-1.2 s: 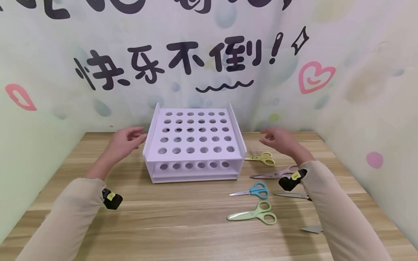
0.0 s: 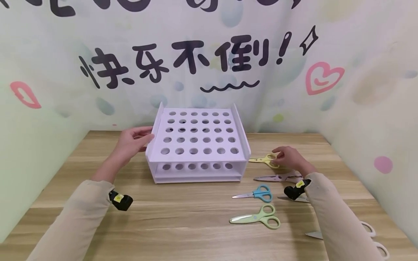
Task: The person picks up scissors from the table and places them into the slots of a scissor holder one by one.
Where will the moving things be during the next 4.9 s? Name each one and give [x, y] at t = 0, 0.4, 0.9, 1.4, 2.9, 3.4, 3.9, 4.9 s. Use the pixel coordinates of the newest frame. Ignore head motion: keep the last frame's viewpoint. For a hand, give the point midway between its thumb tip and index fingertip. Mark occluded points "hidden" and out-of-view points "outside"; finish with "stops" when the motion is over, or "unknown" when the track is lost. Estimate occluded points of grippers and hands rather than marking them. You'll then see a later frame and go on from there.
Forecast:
small yellow scissors: [265, 160] [264, 160] [264, 160] [265, 160] [262, 150] [264, 144] [263, 131] [240, 121]
right hand: [270, 157] [270, 158] [271, 158] [272, 158] [273, 146] [272, 135] [273, 121] [249, 108]

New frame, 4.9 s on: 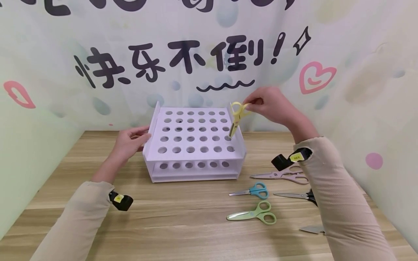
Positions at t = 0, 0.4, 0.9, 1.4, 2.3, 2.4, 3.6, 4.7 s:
small yellow scissors: [236, 120] [233, 125] [231, 129] [228, 133] stops
right hand: [244, 107] [239, 114] [236, 120] [232, 125] [231, 127] [232, 125] [272, 138] [299, 167]

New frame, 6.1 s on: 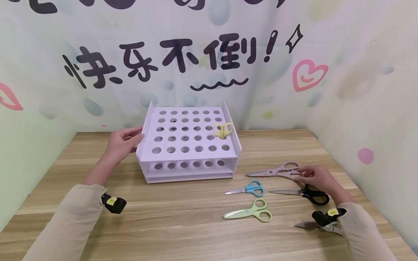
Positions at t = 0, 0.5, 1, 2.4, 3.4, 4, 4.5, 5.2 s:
large dusty-pink scissors: [274, 173] [274, 172] [274, 172] [275, 168] [273, 162] [270, 156] [270, 152] [260, 147]
right hand: [296, 175] [295, 177] [295, 176] [301, 169] [303, 156] [295, 146] [290, 138] [280, 126]

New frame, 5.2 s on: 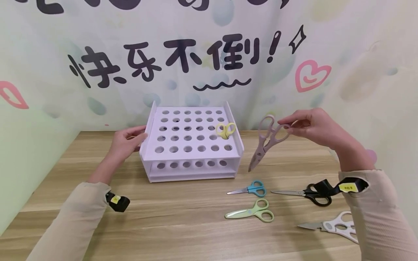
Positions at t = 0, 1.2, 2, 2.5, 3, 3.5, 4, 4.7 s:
large dusty-pink scissors: [263, 148] [227, 134] [214, 114] [207, 109] [204, 121] [202, 125] stops
right hand: [282, 127] [245, 106] [227, 79] [220, 78] [214, 93] [210, 102] stops

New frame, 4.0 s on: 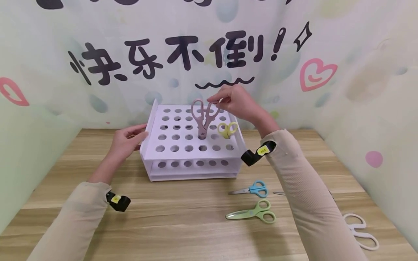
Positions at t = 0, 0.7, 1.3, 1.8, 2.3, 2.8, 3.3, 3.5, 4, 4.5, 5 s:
right hand: [212, 103] [215, 102] [237, 109] [257, 132] [267, 164] [270, 185] [272, 204] [272, 211] [269, 216] stops

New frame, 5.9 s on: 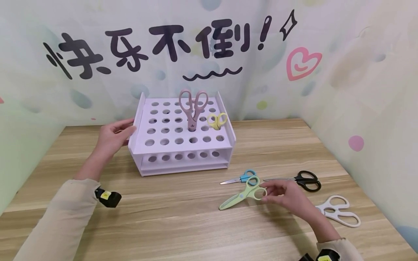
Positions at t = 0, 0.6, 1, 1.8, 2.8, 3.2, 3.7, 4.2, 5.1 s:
light green scissors: [244, 194] [243, 190] [236, 182] [210, 156] [175, 117] [167, 99] [162, 96] [164, 108] [156, 112]
right hand: [260, 193] [258, 185] [252, 176] [223, 146] [186, 105] [177, 85] [170, 79] [168, 91] [157, 95]

